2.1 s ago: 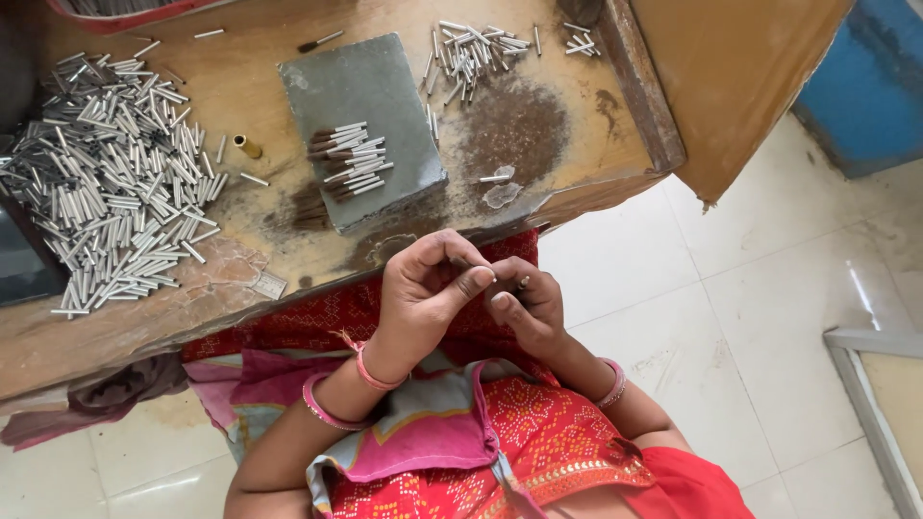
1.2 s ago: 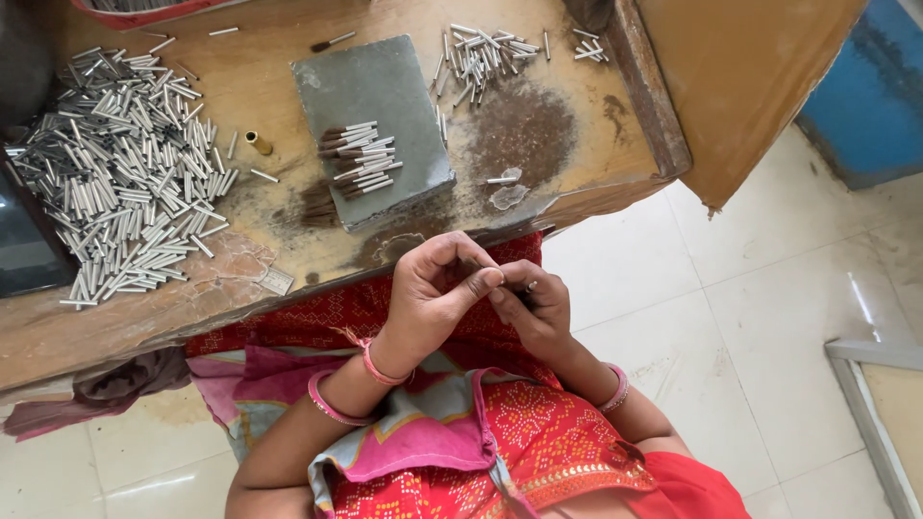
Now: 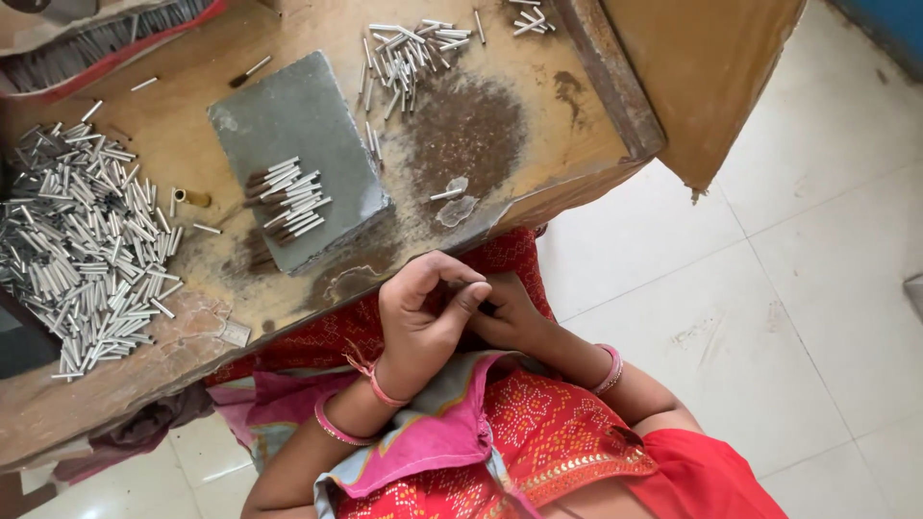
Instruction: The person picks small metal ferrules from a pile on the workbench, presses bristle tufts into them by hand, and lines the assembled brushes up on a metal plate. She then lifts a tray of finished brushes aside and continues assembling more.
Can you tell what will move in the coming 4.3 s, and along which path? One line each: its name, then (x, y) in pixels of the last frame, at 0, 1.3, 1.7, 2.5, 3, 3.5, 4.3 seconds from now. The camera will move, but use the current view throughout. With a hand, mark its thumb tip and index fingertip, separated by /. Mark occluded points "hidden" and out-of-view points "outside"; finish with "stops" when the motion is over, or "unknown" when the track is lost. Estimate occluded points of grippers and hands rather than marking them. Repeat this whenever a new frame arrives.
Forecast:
bunch of dark bristle tufts: hidden (513, 287) (501, 163) (475, 208) (459, 237) (461, 256) (497, 281)
silver ferrule with brown bristles: hidden (472, 285) (365, 216) hidden hidden hidden hidden
silver ferrule: (446, 195) (446, 195) (466, 175) (411, 231) (418, 253) (372, 264) (447, 291)
left hand: (484, 288)/(475, 284) (464, 282)/(451, 278) (370, 220)/(351, 215) (415, 214)/(412, 205) (422, 222)/(418, 219) (388, 238)/(382, 231) (448, 273)/(442, 268)
right hand: (462, 307)/(454, 296) (486, 283)/(486, 285) (503, 166)/(490, 150) (469, 237)/(433, 205) (463, 240)/(443, 200) (468, 261)/(445, 243) (458, 271)/(465, 266)

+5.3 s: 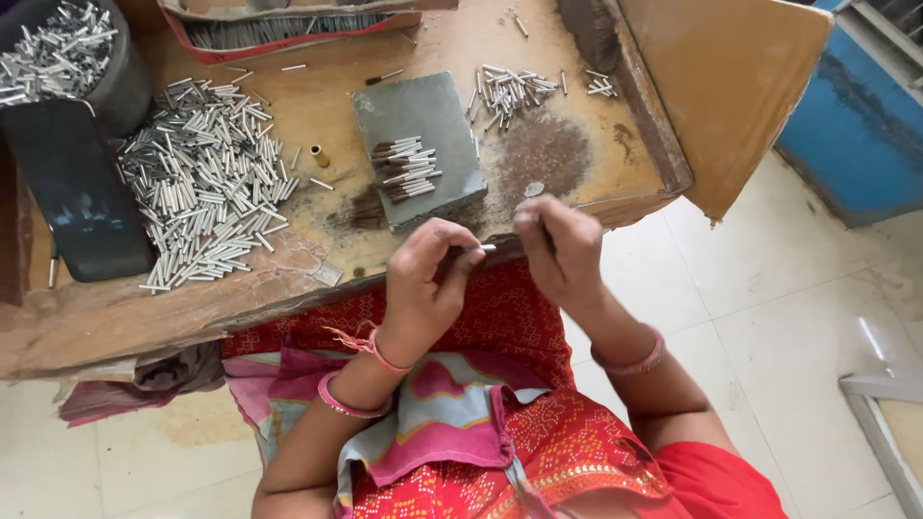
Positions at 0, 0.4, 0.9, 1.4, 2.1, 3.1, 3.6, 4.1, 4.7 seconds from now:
bunch of dark bristle tufts: (542, 231) (546, 195) (551, 150) (526, 174) (541, 269) (538, 283) (535, 258) (523, 218) (510, 243)
silver ferrule: hidden hidden (520, 141) (518, 166) (507, 254) (511, 269) (498, 254) hidden hidden
silver ferrule with brown bristles: hidden hidden hidden hidden hidden hidden hidden (494, 206) (501, 237)
left hand: (477, 251)/(469, 246) (410, 171)/(397, 152) (522, 144)/(516, 127) (492, 152)/(490, 148) (496, 257)/(503, 249) (505, 271)/(495, 263) (482, 257)/(477, 248) (472, 209)/(460, 181) (490, 226)/(485, 227)
right hand: (518, 215)/(521, 217) (519, 104)/(515, 91) (524, 147)/(538, 131) (527, 170)/(510, 139) (512, 255)/(522, 247) (512, 274)/(517, 269) (511, 247)/(514, 244) (500, 220)/(505, 206) (515, 245)/(503, 219)

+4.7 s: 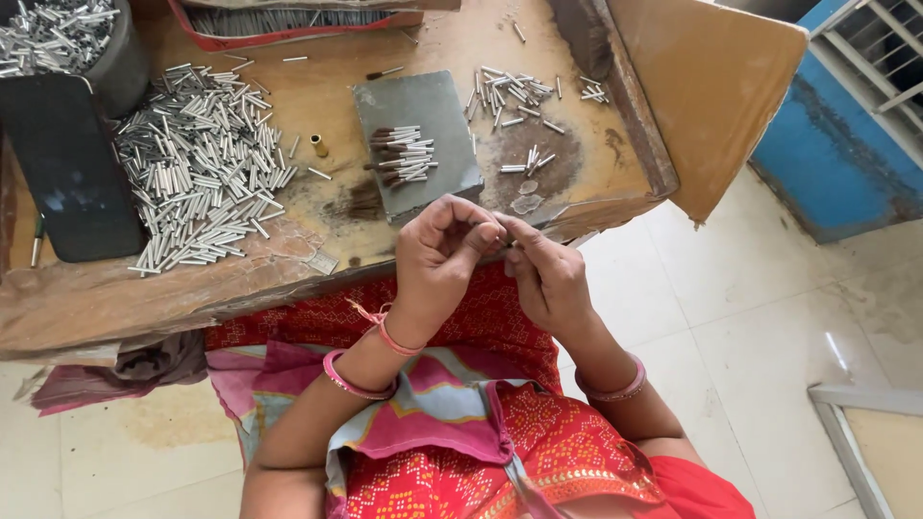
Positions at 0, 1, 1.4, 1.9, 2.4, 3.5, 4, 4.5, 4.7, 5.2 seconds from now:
bunch of dark bristle tufts: (511, 244) (538, 292) (539, 293) (537, 304) (528, 312) (507, 317) (505, 318) (521, 315) (537, 309) (538, 321)
silver ferrule with brown bristles: (502, 238) (511, 279) (510, 276) (508, 290) (491, 278) (493, 294) (496, 298) (510, 299) stops
left hand: (491, 227)/(488, 228) (497, 270)/(498, 266) (500, 271)/(497, 263) (500, 275)/(499, 277) (488, 268)/(483, 273) (490, 278)/(485, 281) (494, 281)/(489, 284) (509, 289)/(505, 285) (513, 294)/(505, 285) (517, 303)/(507, 299)
right hand: (516, 246)/(505, 220) (510, 281)/(521, 276) (509, 281)/(519, 276) (513, 293)/(518, 288) (497, 304)/(506, 298) (482, 311)/(484, 306) (484, 314)/(485, 308) (497, 314)/(500, 313) (515, 304)/(513, 299) (515, 314)/(513, 307)

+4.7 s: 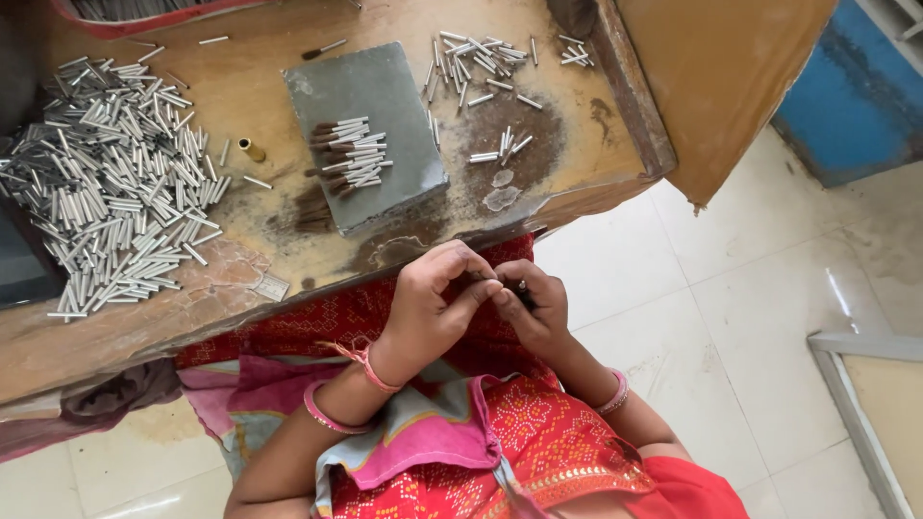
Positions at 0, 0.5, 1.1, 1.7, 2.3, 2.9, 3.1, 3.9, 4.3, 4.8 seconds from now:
bunch of dark bristle tufts: (522, 293) (522, 310) (524, 311) (526, 322) (520, 308) hidden hidden hidden (525, 299) (527, 299)
silver ferrule with brown bristles: (490, 288) (490, 293) (490, 299) (480, 294) (488, 297) hidden hidden (505, 301) (503, 285) (496, 291)
left hand: (492, 285)/(482, 276) (496, 297)/(484, 293) (484, 288)/(476, 286) (474, 283)/(472, 286) (477, 288)/(472, 290) (494, 305)/(483, 303) (496, 307)/(486, 303) (500, 299)/(496, 297) (499, 284)/(482, 282) (486, 278)/(478, 278)
right hand: (498, 289)/(496, 283) (496, 303)/(494, 295) (499, 302)/(498, 302) (497, 308)/(497, 309) (494, 298)/(494, 304) (478, 304)/(469, 292) (475, 310)/(470, 301) (506, 294)/(502, 296) (506, 305)/(503, 291) (502, 294)/(501, 294)

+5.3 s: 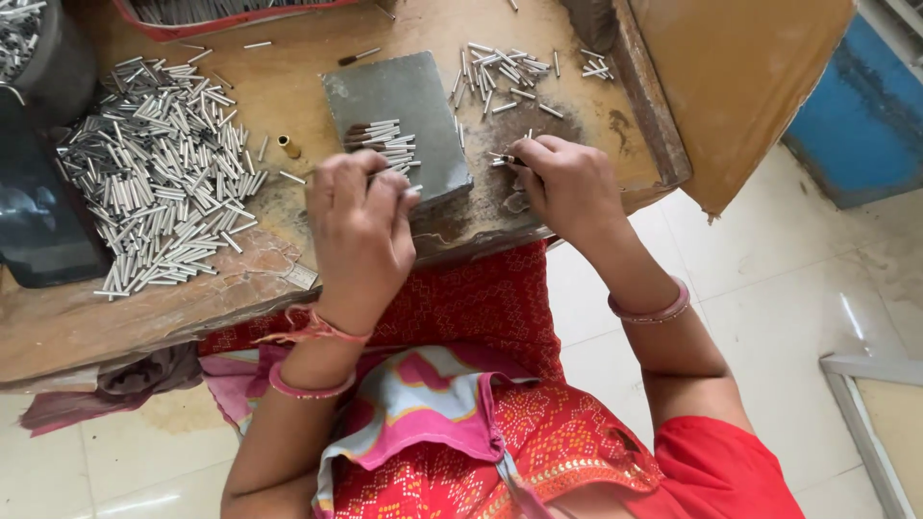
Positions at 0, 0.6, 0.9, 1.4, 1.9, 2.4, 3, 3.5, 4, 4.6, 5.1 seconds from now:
bunch of dark bristle tufts: (515, 161) (522, 158) (515, 185) (510, 230) (538, 261) (536, 259) (544, 182) (507, 202) (509, 227) (561, 247) (518, 238)
silver ferrule: hidden (506, 161) (497, 172) (502, 221) (506, 247) (504, 253) hidden hidden hidden hidden hidden
silver ferrule: hidden hidden hidden hidden hidden hidden (511, 174) (497, 195) (497, 219) (513, 232) (508, 231)
left hand: (418, 194)/(404, 189) (498, 146)/(496, 144) (479, 151)/(478, 156) (490, 208)/(486, 204) (492, 242)/(495, 233) (498, 256)/(493, 244) (441, 163)/(438, 147) (486, 186)/(483, 185) (482, 204)/(476, 199) (502, 234)/(501, 224) (488, 222)/(484, 216)
right hand: (519, 165)/(515, 153) (523, 167)/(522, 146) (529, 190)/(512, 163) (516, 233)/(506, 191) (508, 251)/(521, 247) (510, 254)/(516, 250) (523, 182)/(533, 166) (515, 203)/(499, 175) (507, 230)/(498, 193) (524, 234)/(531, 227) (524, 238)/(510, 214)

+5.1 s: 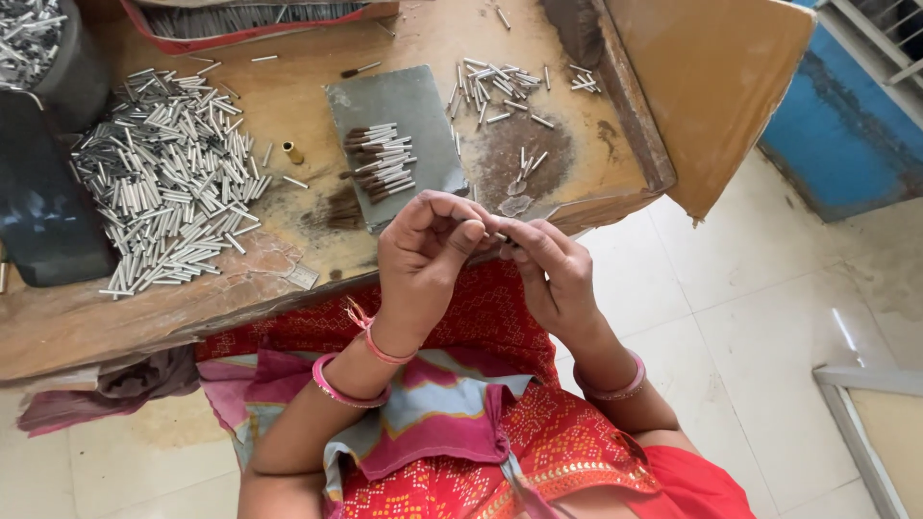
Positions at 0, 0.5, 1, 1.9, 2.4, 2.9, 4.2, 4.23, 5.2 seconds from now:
bunch of dark bristle tufts: (508, 242) (535, 277) (540, 291) (526, 299) (535, 308) (537, 316) (540, 301) (541, 300) (551, 310)
silver ferrule: (498, 235) (499, 250) (506, 272) (502, 290) (508, 296) (507, 302) (510, 287) (511, 287) (524, 298)
left hand: (478, 227)/(474, 221) (488, 239)/(482, 233) (498, 272)/(500, 265) (492, 286)/(483, 279) (500, 285)/(489, 281) (499, 307)/(491, 298) (506, 290)/(503, 289) (506, 289)/(504, 288) (519, 293)/(514, 289)
right hand: (514, 242)/(500, 219) (508, 251)/(501, 218) (509, 275)/(519, 273) (501, 296)/(508, 285) (506, 294)/(512, 291) (506, 303)/(513, 296) (513, 290)/(517, 291) (513, 289)/(516, 290) (521, 303)/(528, 300)

